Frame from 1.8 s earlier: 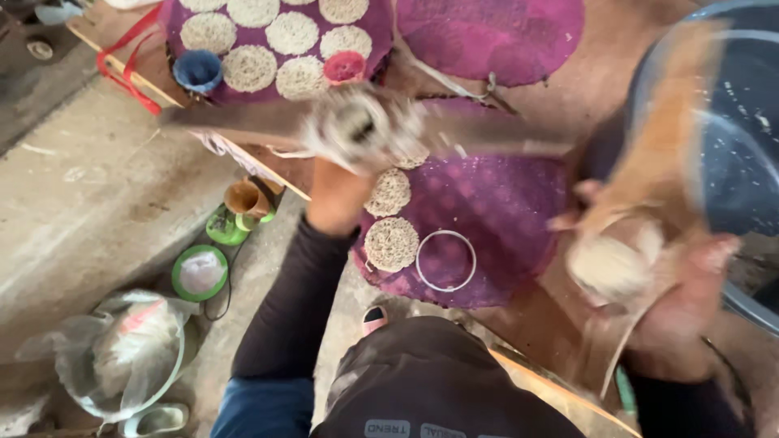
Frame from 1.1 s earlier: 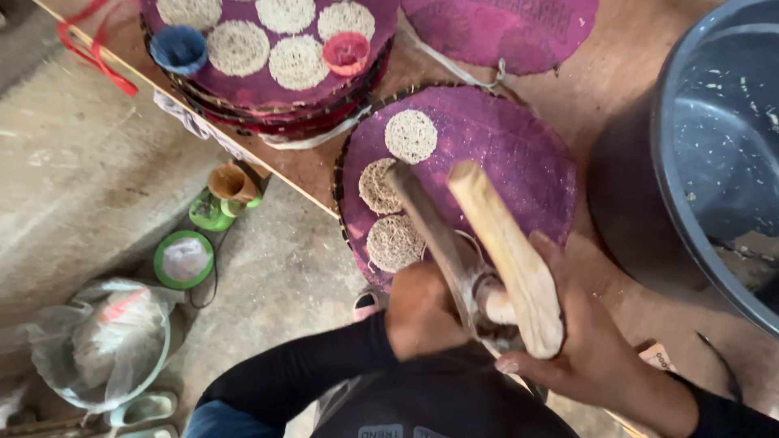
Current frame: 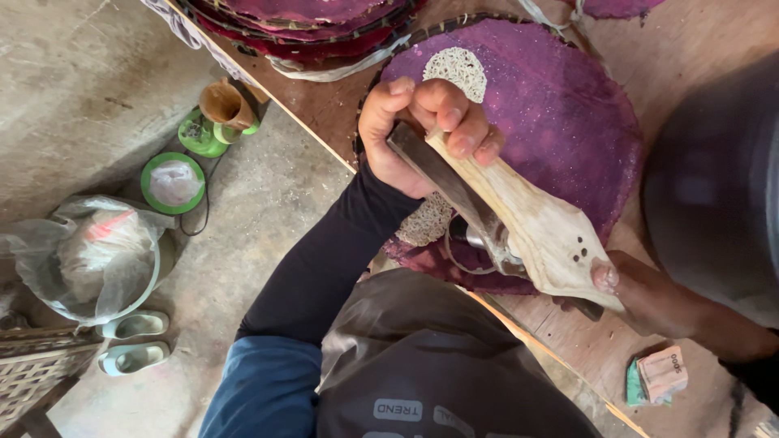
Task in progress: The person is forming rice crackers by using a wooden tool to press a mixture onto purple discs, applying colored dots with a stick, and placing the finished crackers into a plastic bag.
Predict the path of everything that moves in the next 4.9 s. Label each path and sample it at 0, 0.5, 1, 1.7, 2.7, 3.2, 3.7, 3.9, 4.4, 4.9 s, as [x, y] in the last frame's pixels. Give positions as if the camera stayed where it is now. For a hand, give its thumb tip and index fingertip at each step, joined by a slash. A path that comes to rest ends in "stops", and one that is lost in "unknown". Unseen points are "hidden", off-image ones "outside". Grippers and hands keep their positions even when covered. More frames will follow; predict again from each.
dark wooden press with metal barrel: [497, 237] [517, 247] [455, 208] [478, 198] [400, 148] [413, 152] [410, 159] [369, 148] [569, 250] [553, 244]
light wooden plunger: [548, 237] [566, 237] [514, 219] [531, 206] [478, 138] [474, 124] [455, 120] [453, 130] [708, 196] [778, 350]
white ring mold: [472, 247] [472, 247] [472, 247] [472, 247] [467, 227] [471, 229] [488, 188] [496, 177] stops
left hand: [399, 82]/[439, 130] [416, 101]/[438, 130] [356, 77]/[378, 109] [374, 60]/[411, 99] [484, 189]/[476, 134] [487, 183]/[473, 125] [475, 178]/[457, 120] [468, 177]/[452, 120] [562, 211]/[583, 189] [527, 275]/[546, 240]
right hand: [606, 265]/[562, 293] [612, 264]/[609, 302] [550, 248]/[574, 286] [574, 241]/[573, 248] [445, 264]/[498, 185] [448, 271]/[498, 192] [473, 205]/[493, 164] [605, 171]/[626, 112] outside [722, 330]/[745, 329]

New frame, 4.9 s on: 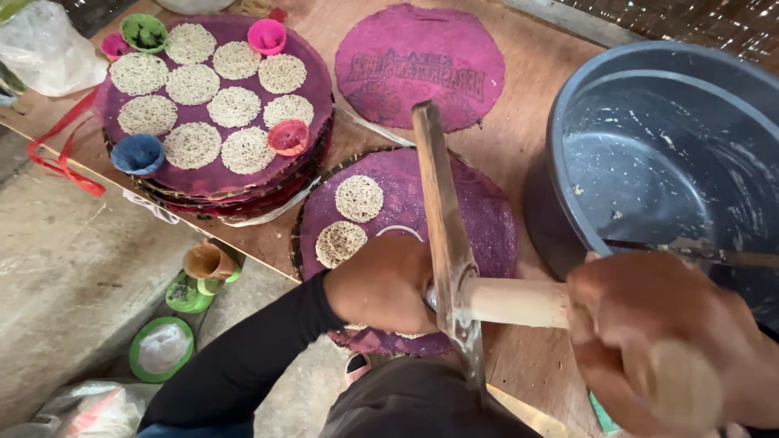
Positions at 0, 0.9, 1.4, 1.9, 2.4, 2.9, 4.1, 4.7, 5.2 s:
dark wooden press with metal barrel: [453, 292] [470, 288] [587, 280] [594, 284] [591, 276] [559, 173] [562, 173] [562, 169] [570, 150]
light wooden plunger: [621, 322] [611, 139] [592, 160] [587, 186] [587, 184] [538, 64] [541, 90] [522, 89] [533, 77]
wooden-handled dough knife: [694, 253] [694, 253] [756, 276] [742, 337] [694, 291] [682, 243] [707, 215] [675, 200] [650, 183]
left hand: [439, 323]/[449, 290] [565, 214]/[554, 184] [592, 226]/[564, 195] [595, 243]/[607, 217] [592, 241]/[606, 217] [583, 113]/[546, 89] [571, 136]/[585, 106] [570, 110]/[534, 103] [603, 113]/[580, 77]
right hand: [585, 321]/[588, 313] [594, 224]/[599, 180] [711, 297]/[713, 284] [701, 359]/[676, 331] [590, 280]/[587, 273] [678, 268]/[687, 245] [750, 249]/[755, 223] [701, 237]/[723, 215] [669, 220]/[693, 196]

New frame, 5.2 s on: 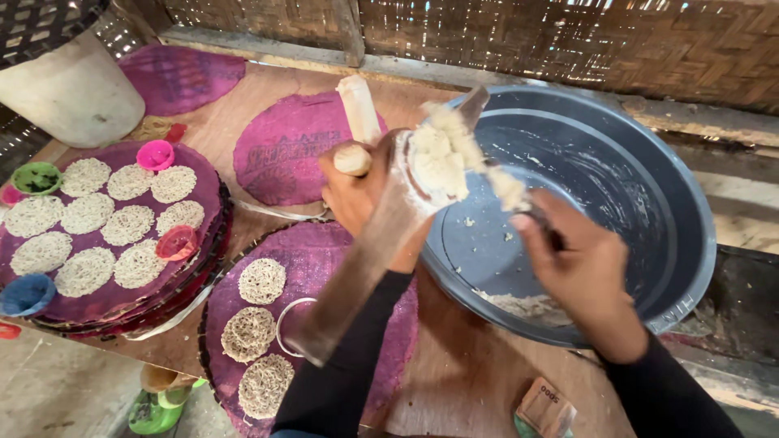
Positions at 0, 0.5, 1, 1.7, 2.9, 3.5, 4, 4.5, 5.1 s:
dark wooden press with metal barrel: [414, 189] [317, 155] [271, 247] [262, 339] [295, 287] [283, 292] [271, 280] [270, 285] [312, 279]
light wooden plunger: [358, 140] [367, 194] [386, 341] [353, 304] [325, 261] [304, 270] [298, 264] [295, 269] [345, 262]
wooden-handled dough knife: [511, 192] [577, 247] [615, 248] stops
left hand: [429, 151]/[396, 129] [282, 159]/[307, 125] [291, 216]/[313, 200] [279, 354]/[287, 316] [154, 214]/[178, 211] [170, 236]/[181, 244] [168, 232]/[183, 246] [170, 232]/[183, 250] [171, 230]/[220, 197]
right hand: [523, 224]/[536, 198] [600, 268]/[604, 249] [433, 288]/[429, 268] [321, 386]/[359, 271] [409, 267]/[415, 300] [369, 277]/[390, 313] [341, 275]/[379, 289] [331, 281]/[373, 297] [352, 274]/[369, 283]

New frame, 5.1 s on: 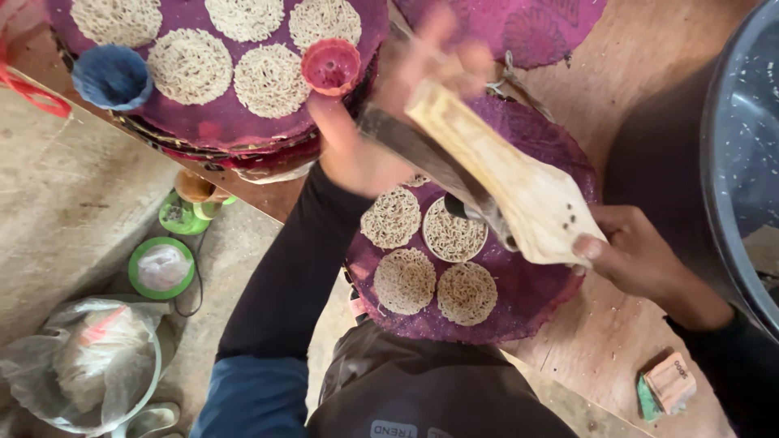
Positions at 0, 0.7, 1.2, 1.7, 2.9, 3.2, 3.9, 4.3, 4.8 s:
dark wooden press with metal barrel: [481, 209] [405, 195] [420, 209] [420, 205] [400, 231] [556, 303] [607, 296] [590, 300] [603, 318]
light wooden plunger: [542, 209] [475, 176] [478, 178] [466, 167] [491, 235] [628, 311] outside outside outside
white ring mold: [455, 229] [461, 243] [458, 245] [456, 244] hidden hidden hidden hidden hidden
left hand: [415, 119]/[461, 70] [479, 225]/[464, 161] [483, 229]/[472, 168] [478, 226]/[466, 167] [501, 281]/[510, 214] [568, 293]/[586, 260] [569, 339]/[584, 308] [566, 332]/[577, 303] [618, 356]/[632, 326]
right hand: [572, 241]/[554, 241] [472, 266]/[471, 216] [456, 259]/[460, 198] [450, 267]/[449, 206] [679, 302]/[666, 264] [776, 148]/[722, 133] outside outside outside

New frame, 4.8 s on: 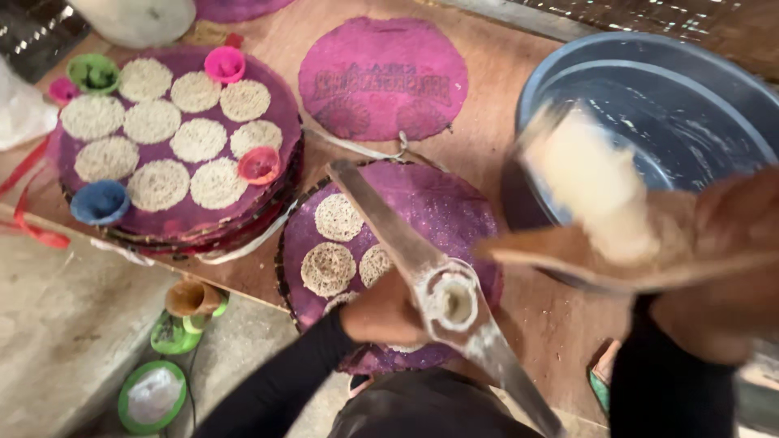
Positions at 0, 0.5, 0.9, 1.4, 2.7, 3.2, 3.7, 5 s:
dark wooden press with metal barrel: [450, 302] [298, 256] [301, 242] [253, 296] [605, 218] [587, 207] [536, 164] [560, 137]
light wooden plunger: [633, 243] [445, 273] [457, 272] [405, 193] [562, 125] [558, 108] [497, 73] [523, 64]
wooden-handled dough knife: [725, 240] [725, 240] [725, 240] [725, 240] [702, 253] [673, 248] [713, 214] [705, 180]
left hand: [468, 331]/[476, 304] [347, 254]/[331, 227] [358, 254]/[341, 224] [288, 265]/[295, 220] [594, 178]/[589, 157] [576, 163]/[552, 130] [537, 126]/[543, 107] [557, 106]/[556, 83]
right hand: [730, 216]/[703, 214] [489, 291]/[485, 234] [474, 283]/[462, 267] [470, 298]/[458, 286] [618, 268]/[624, 277] [636, 264]/[634, 267] [728, 228]/[706, 224] [724, 203]/[725, 182]

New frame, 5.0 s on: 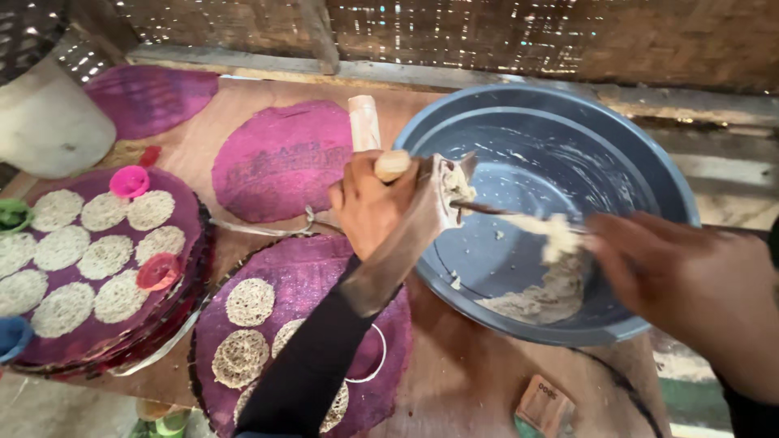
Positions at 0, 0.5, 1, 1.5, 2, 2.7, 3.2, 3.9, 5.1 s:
dark wooden press with metal barrel: [432, 207] [417, 178] [162, 257] [198, 283] [253, 386] [308, 338] [323, 279] [343, 266] [280, 372]
light wooden plunger: [377, 152] [352, 139] [338, 280] [461, 269] [338, 356] [373, 358] [377, 311] [399, 275] [309, 334]
wooden-handled dough knife: [560, 229] [523, 226] [594, 251] [445, 211] [445, 211] [445, 211] [445, 211] hidden hidden
round woven tray with purple cloth: [302, 341] [302, 341] [302, 341] [302, 341] [302, 341] [302, 341] [335, 318] [325, 334] [128, 372]
left hand: [422, 179]/[411, 162] [407, 158]/[381, 151] [203, 279]/[230, 235] [224, 281]/[230, 255] [282, 424]/[273, 383] [166, 370]/[119, 337] outside [235, 430]/[248, 434] [50, 377]/[78, 354]
right hand: [586, 246]/[586, 224] [547, 244]/[535, 243] [504, 251]/[484, 241] [494, 290]/[439, 285] outside/[335, 348] [341, 437]/[336, 364] [330, 384]/[346, 296] [374, 354]/[370, 289] [409, 306]/[428, 311]

